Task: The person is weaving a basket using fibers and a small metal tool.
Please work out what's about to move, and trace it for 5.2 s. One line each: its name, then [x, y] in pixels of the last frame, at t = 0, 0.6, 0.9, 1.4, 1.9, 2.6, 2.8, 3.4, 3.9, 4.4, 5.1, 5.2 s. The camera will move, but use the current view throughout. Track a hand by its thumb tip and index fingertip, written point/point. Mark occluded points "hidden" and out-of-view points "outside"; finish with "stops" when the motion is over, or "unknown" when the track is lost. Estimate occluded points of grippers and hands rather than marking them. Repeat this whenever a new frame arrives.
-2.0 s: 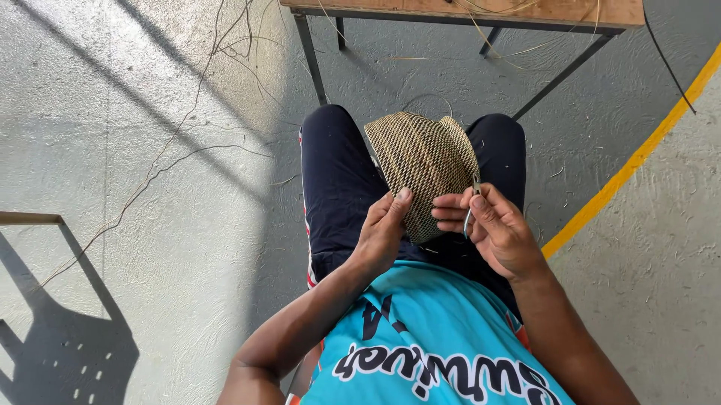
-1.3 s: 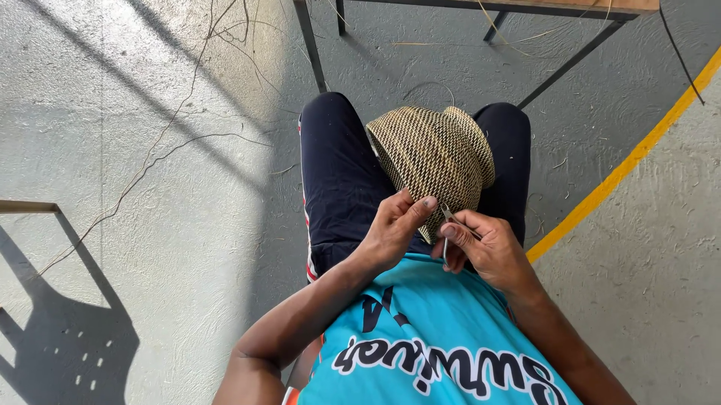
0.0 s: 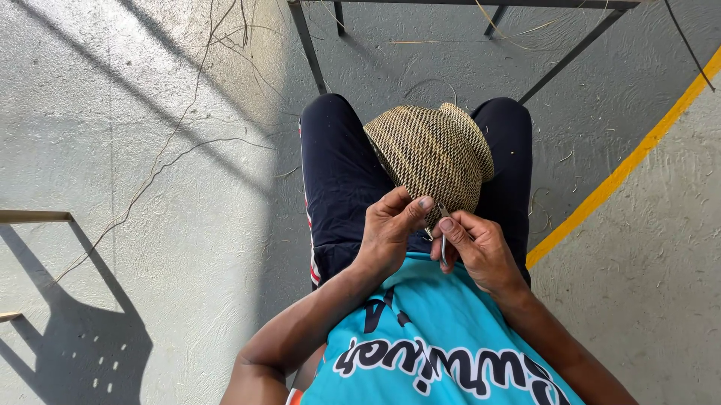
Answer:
woven basket bowl: [431, 163] [434, 161] [432, 160] [431, 161] [424, 163] [431, 167] [434, 171] [441, 177] [395, 149] [410, 159] [431, 165] [433, 164]
small metal nippers: [445, 226] [446, 225] [454, 227] [451, 225] [518, 195] [508, 167] [500, 176] [502, 194] [519, 170] [503, 151] [514, 169] [513, 169]
left hand: [426, 203]/[430, 199] [428, 201]/[427, 204] [431, 201]/[430, 202] [431, 201]/[430, 202] [419, 195]/[422, 188] [454, 219]/[444, 196] [449, 214]/[443, 201] [439, 197]/[440, 209] [439, 221]/[448, 188] [441, 234]/[447, 211] [450, 225]/[446, 222] [446, 225]/[448, 213]
right hand: [448, 221]/[435, 236] [449, 218]/[436, 237] [460, 215]/[447, 235] [456, 212]/[443, 235] [515, 191]/[499, 204] [510, 167]/[495, 177] [499, 177]/[487, 184] [501, 196]/[491, 205] [494, 178]/[500, 169] [475, 159]/[484, 147] [502, 163]/[495, 154] [496, 165]/[491, 157]

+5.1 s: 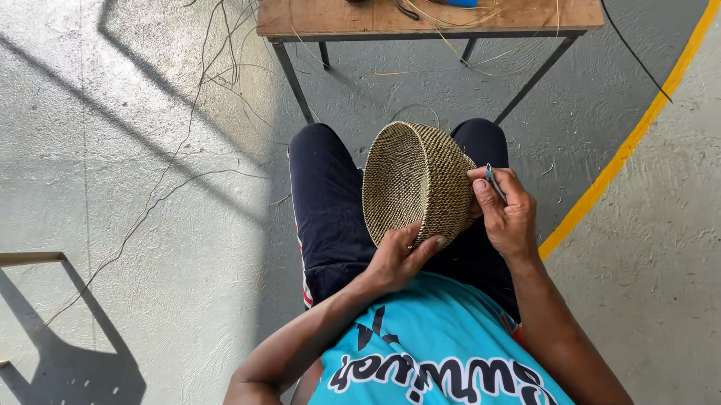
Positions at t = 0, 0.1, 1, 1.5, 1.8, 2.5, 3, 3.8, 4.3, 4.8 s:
woven basket bowl: [417, 185] [418, 183] [424, 185] [428, 186] [423, 187] [454, 216] [452, 208] [446, 176] [490, 201] [493, 203]
small metal nippers: [495, 183] [493, 184] [497, 185] [499, 185] [499, 186] [546, 223] [535, 229] [505, 259] hidden hidden
left hand: [440, 241]/[437, 237] [435, 241]/[436, 229] [426, 239]/[422, 230] [425, 239]/[422, 230] [431, 252]/[428, 232] [461, 300]/[465, 267] [378, 251]/[360, 219] [382, 227]/[360, 196] [422, 232]/[381, 185] [421, 226]/[392, 183]
right hand: [482, 178]/[476, 170] [477, 180]/[472, 173] [482, 181]/[476, 176] [483, 180]/[476, 176] [482, 184]/[476, 180] [513, 228]/[533, 207] [512, 220]/[524, 210] [503, 250]/[497, 257] [455, 257]/[438, 258] [480, 228]/[445, 226]

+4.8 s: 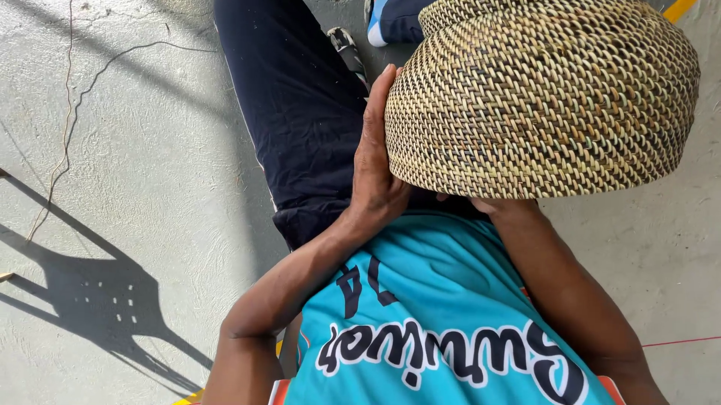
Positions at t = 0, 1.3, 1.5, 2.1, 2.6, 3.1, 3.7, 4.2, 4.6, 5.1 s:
woven basket bowl: [539, 96] [456, 105] [475, 97] [510, 84] [476, 107] [421, 110] [404, 114] [413, 114] [420, 101] [406, 98]
small metal nippers: hidden [511, 174] [484, 152] [465, 139] [611, 170] [591, 154] [545, 123] [553, 126] [549, 120] [545, 117]
left hand: [428, 141]/[382, 79] [395, 103]/[349, 44] [422, 136]/[368, 38] [446, 154]/[404, 58] [410, 124]/[380, 53] [364, 96]/[346, 23] [325, 89]/[330, 38] [344, 95]/[322, 43] [372, 122]/[336, 77] [507, 199]/[478, 108]
right hand: [507, 127]/[457, 124] [490, 164]/[486, 159] [469, 156]/[466, 146] [450, 158]/[453, 132] [580, 158]/[580, 156] [565, 145]/[564, 142] [506, 123]/[521, 110] [512, 125]/[530, 114] [507, 122]/[526, 111] [503, 119]/[522, 108]

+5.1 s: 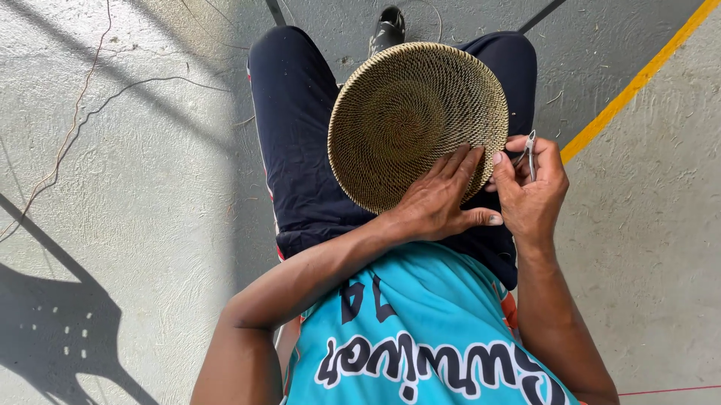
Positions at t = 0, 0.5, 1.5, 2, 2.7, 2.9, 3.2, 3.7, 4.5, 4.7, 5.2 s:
woven basket bowl: [417, 128] [417, 128] [403, 142] [403, 136] [412, 116] [404, 126] [380, 105] [363, 115] [380, 115] [413, 134] [451, 153]
small metal nippers: [530, 155] [531, 157] [526, 157] [498, 155] [488, 175] [462, 188] [441, 198] [495, 137] [482, 188] [458, 221] [456, 223]
left hand: [495, 222]/[475, 145] [472, 201]/[480, 144] [435, 238]/[460, 185] [408, 236]/[433, 180] [362, 143]/[376, 129] [343, 123]/[360, 117] [288, 110]/[317, 101] [257, 117]/[288, 97] [287, 130]/[305, 122] [332, 131]/[345, 118] [399, 145]/[390, 145]
right hand: [496, 154]/[512, 146] [497, 154]/[511, 146] [507, 152]/[506, 149] [492, 158]/[481, 153] [456, 168]/[467, 154] [433, 185]/[447, 169] [427, 196]/[435, 182] [471, 134]/[476, 117] [481, 185]/[467, 187] [453, 220]/[444, 226] [439, 223]/[437, 232]

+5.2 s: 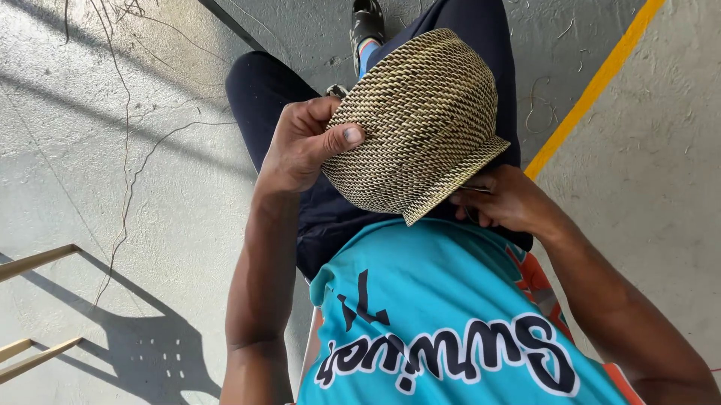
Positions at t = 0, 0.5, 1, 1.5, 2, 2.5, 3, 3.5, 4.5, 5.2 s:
woven basket bowl: [415, 126] [414, 128] [410, 127] [401, 119] [403, 117] [407, 119] [406, 118] [410, 121] [391, 117] [390, 116]
small metal nippers: [473, 192] [473, 205] [472, 198] [468, 192] [475, 197] [480, 195] [488, 197] [480, 204] [435, 182] [434, 187]
left hand: [355, 135]/[354, 136] [360, 139]/[367, 128] [352, 133]/[358, 127] [328, 113]/[342, 107] [325, 109]/[338, 104] [321, 104]/[337, 98] [323, 107]/[338, 102] [334, 118]/[349, 109] [301, 112]/[323, 101] [299, 110]/[319, 103]
right hand: [454, 197]/[457, 206] [455, 195]/[458, 205] [452, 193]/[454, 203] [458, 185]/[460, 202] [467, 184]/[464, 203] [483, 191]/[476, 211] [491, 193]/[477, 200] [475, 190]/[470, 211] [432, 178]/[425, 191] [427, 189]/[424, 198]

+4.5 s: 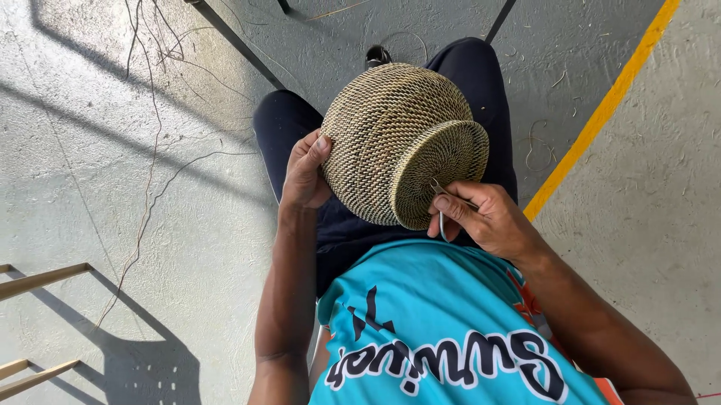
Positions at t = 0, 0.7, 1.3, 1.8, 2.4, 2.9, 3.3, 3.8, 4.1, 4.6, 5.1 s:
woven basket bowl: [402, 145] [402, 144] [402, 141] [388, 122] [395, 124] [404, 125] [412, 135] [400, 148] [401, 148] [403, 165] [417, 142]
small metal nippers: [442, 205] [441, 209] [428, 212] [442, 201] [438, 200] [452, 181] [488, 152] [432, 207] [427, 189] [429, 201] [386, 207]
left hand: [322, 138]/[342, 129] [320, 136]/[338, 131] [319, 135]/[338, 129] [328, 130]/[337, 136] [349, 142]/[364, 136] [378, 157]/[392, 157] [397, 186]/[407, 180] [401, 205]/[405, 204] [411, 215]/[399, 222] [400, 250]/[392, 227] [405, 208]/[406, 210]
right hand: [439, 200]/[432, 212] [434, 211]/[430, 219] [417, 214]/[418, 224] [441, 200]/[434, 210] [437, 196]/[428, 208] [452, 181]/[439, 188] [484, 150]/[470, 156] [421, 211]/[427, 194] [423, 190]/[411, 184] [431, 194]/[427, 210] [387, 219]/[368, 190]

